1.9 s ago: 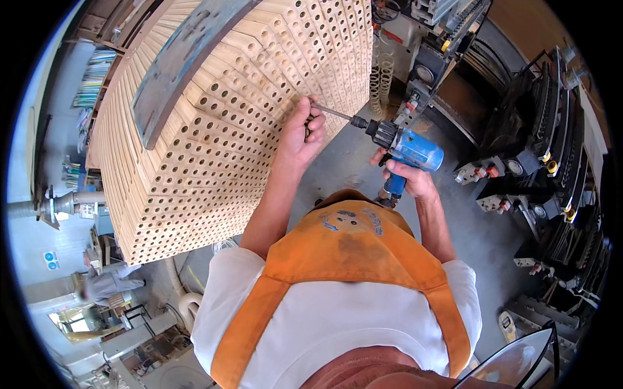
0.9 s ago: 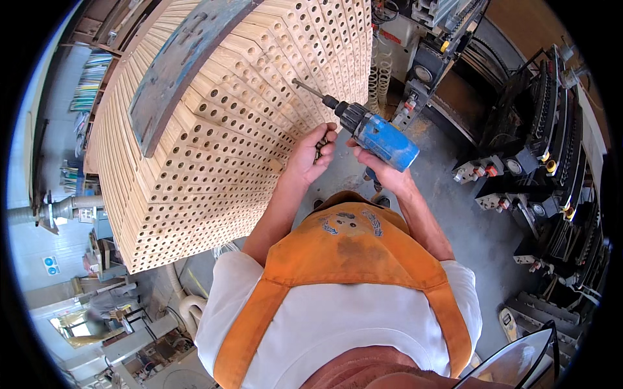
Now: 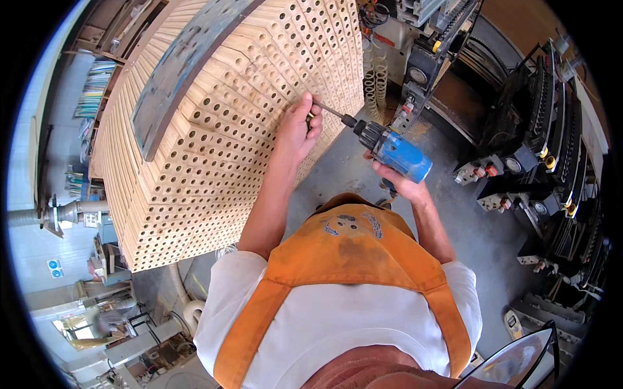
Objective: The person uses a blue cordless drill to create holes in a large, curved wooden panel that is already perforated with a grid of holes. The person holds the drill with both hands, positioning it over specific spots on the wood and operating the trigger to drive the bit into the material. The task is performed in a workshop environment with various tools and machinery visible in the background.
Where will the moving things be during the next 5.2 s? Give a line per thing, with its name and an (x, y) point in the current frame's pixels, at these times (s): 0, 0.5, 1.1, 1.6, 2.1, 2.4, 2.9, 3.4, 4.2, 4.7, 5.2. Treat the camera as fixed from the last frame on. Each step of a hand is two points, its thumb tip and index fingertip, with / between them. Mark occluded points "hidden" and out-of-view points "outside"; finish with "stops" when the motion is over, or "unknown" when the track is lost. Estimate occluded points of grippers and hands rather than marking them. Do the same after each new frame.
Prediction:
blue pneumatic drill: (390, 149) (371, 125) (372, 123) (403, 144) (409, 144) (386, 126) (383, 113) (377, 111) (394, 128) (378, 108) (377, 104)
handful of small metal threaded inserts: (310, 121) (319, 142) (322, 156) (309, 122) (314, 128) (311, 100) (312, 102) (323, 137) (308, 97) (326, 127) (320, 136)
left hand: (306, 95)/(318, 99) (321, 123)/(331, 124) (323, 141)/(335, 140) (308, 103)/(320, 103) (314, 102)/(325, 106) (304, 74)/(316, 73) (305, 77)/(316, 77) (323, 114)/(334, 117) (305, 72)/(317, 70) (329, 110)/(340, 107) (322, 118)/(332, 118)
right hand: (376, 164)/(372, 151) (353, 143)/(351, 131) (355, 141)/(353, 127) (388, 161)/(383, 148) (393, 165)/(387, 150) (368, 142)/(366, 131) (365, 131)/(364, 118) (363, 131)/(360, 120) (376, 143)/(376, 130) (361, 129)/(360, 114) (361, 125)/(360, 111)

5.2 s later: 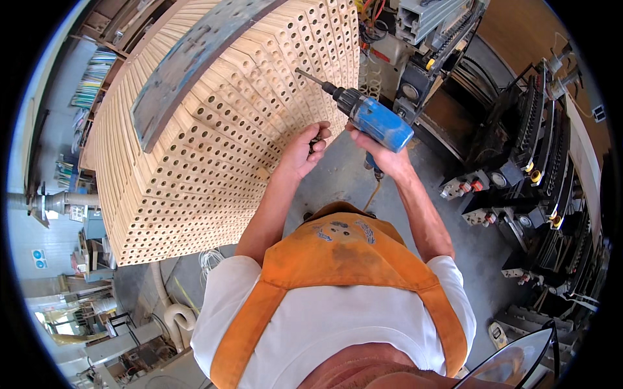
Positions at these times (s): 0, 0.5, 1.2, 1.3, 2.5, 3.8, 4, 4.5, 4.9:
blue pneumatic drill: (371, 116) (396, 141) (374, 129) (373, 129) (384, 152) (382, 155) (383, 155) (356, 151) (351, 148)
handful of small metal threaded inserts: (313, 144) (291, 127) (300, 107) (299, 106) (297, 122) (286, 137) (288, 135) (283, 126) (291, 136)
left hand: (317, 127)/(326, 127) (291, 100)/(304, 104) (293, 83)/(308, 79) (292, 83)/(306, 78) (293, 95)/(309, 99) (282, 114)/(295, 112) (284, 111)/(297, 111) (274, 103)/(287, 96) (290, 116)/(300, 115)
right hand: (354, 135)/(354, 122) (380, 160)/(376, 143) (356, 147)/(353, 135) (354, 146)/(352, 134) (364, 167)/(362, 149) (365, 175)/(361, 156) (364, 175)/(360, 159) (334, 167)/(333, 153) (332, 165)/(332, 149)

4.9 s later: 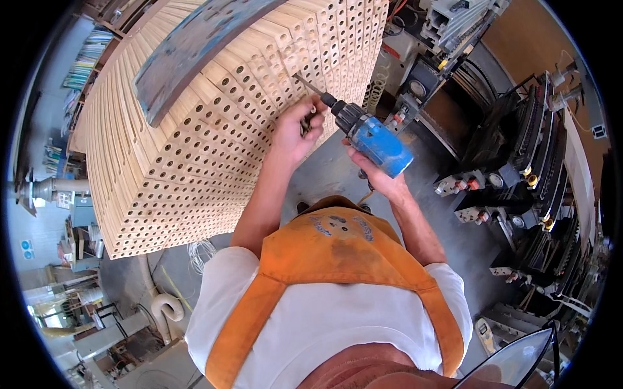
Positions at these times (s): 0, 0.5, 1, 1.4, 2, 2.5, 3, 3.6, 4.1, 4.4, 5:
blue pneumatic drill: (371, 137) (372, 134) (390, 157) (366, 141) (361, 140) (384, 158) (370, 163) (353, 154) (356, 151) (381, 162) (387, 165)
handful of small metal threaded inserts: (308, 121) (305, 151) (300, 125) (298, 128) (308, 159) (282, 138) (285, 124) (307, 161) (311, 188) (286, 150) (290, 135)
left hand: (309, 100)/(319, 101) (306, 127)/(318, 126) (298, 100)/(312, 104) (295, 103)/(312, 104) (310, 138)/(322, 135) (278, 113)/(292, 115) (278, 98)/(293, 97) (307, 142)/(319, 145) (312, 167)/(323, 170) (285, 123)/(299, 123) (288, 108)/(302, 113)
right hand: (351, 153)/(351, 137) (352, 152)/(355, 135) (372, 173)/(369, 160) (344, 158)/(344, 145) (341, 159)/(343, 143) (367, 178)/(361, 162) (344, 176)/(343, 160) (334, 171)/(336, 153) (336, 169)/(337, 153) (358, 178)/(358, 162) (368, 184)/(365, 169)

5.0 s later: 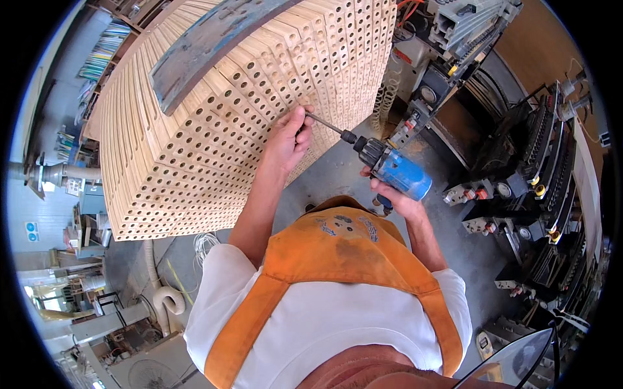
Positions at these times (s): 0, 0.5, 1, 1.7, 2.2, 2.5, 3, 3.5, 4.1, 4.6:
blue pneumatic drill: (392, 166) (377, 161) (366, 150) (360, 145) (400, 152) (376, 144) (367, 140) (370, 146) (411, 156) (383, 136)
handful of small metal threaded inserts: (299, 132) (291, 116) (314, 148) (313, 151) (299, 123) (297, 103) (322, 155) (300, 141) (311, 123) (307, 99)
left hand: (297, 105)/(311, 112) (284, 93)/(300, 90) (315, 127)/(327, 124) (313, 128)/(321, 131) (296, 98)/(311, 103) (288, 79)/(308, 82) (324, 137)/(334, 138) (298, 114)/(310, 116) (317, 96)/(328, 103) (300, 72)/(318, 72)
right hand: (373, 184)/(370, 169) (353, 173)/(353, 155) (343, 164)/(345, 149) (341, 163)/(344, 144) (378, 173)/(375, 154) (355, 159)/(355, 141) (349, 156)/(350, 139) (354, 161)/(357, 141) (392, 173)/(389, 159) (362, 153)/(362, 135)

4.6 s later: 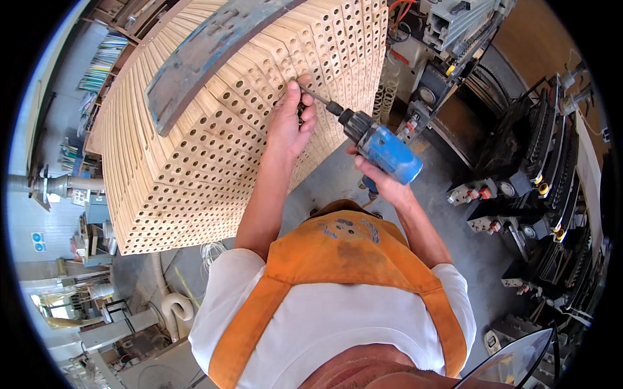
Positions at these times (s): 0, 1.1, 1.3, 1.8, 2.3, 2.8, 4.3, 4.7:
blue pneumatic drill: (379, 145) (367, 131) (365, 129) (405, 148) (389, 128) (381, 128) (389, 132) (425, 147)
handful of small metal threaded inserts: (301, 111) (322, 143) (325, 141) (303, 128) (313, 108) (325, 146) (337, 160) (318, 138)
left hand: (292, 84)/(310, 83) (322, 122)/(332, 126) (326, 119)/(333, 120) (299, 104)/(313, 108) (308, 83)/(323, 86) (326, 122)/(338, 121) (338, 143)/(350, 148) (327, 111)/(334, 110)
right hand: (358, 163)/(358, 144) (351, 152)/(351, 133) (352, 155)/(352, 136) (387, 171)/(383, 156) (365, 147)/(366, 130) (365, 152)/(368, 131) (372, 146)/(375, 127) (406, 164)/(403, 148)

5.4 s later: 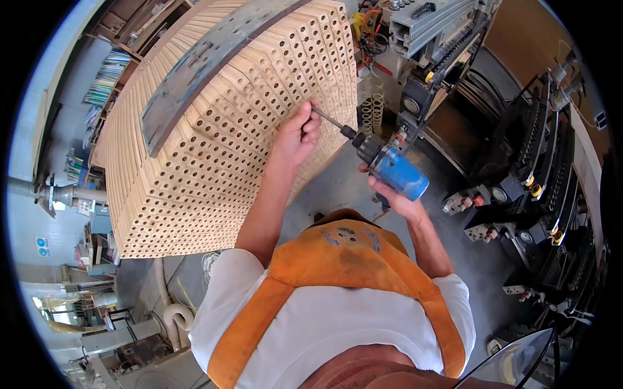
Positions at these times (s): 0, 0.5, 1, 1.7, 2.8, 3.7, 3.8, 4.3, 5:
blue pneumatic drill: (389, 165) (364, 128) (377, 143) (372, 124) (389, 135) (366, 103) (365, 102) (381, 116) (396, 132)
handful of small metal threaded inserts: (304, 128) (302, 120) (290, 130) (291, 96) (283, 120) (319, 143) (319, 144) hidden hidden
left hand: (304, 103)/(317, 102) (307, 99)/(316, 98) (289, 114)/(302, 113) (284, 75)/(298, 70) (278, 97)/(294, 97) (318, 123)/(331, 128) (319, 125)/(332, 132) (300, 107)/(312, 108) (293, 73)/(307, 72)
right hand: (369, 180)/(368, 165) (346, 144)/(346, 133) (359, 160)/(357, 146) (350, 141)/(348, 129) (370, 155)/(366, 140) (349, 124)/(347, 112) (348, 124)/(346, 111) (360, 134)/(360, 118) (377, 147)/(376, 128)

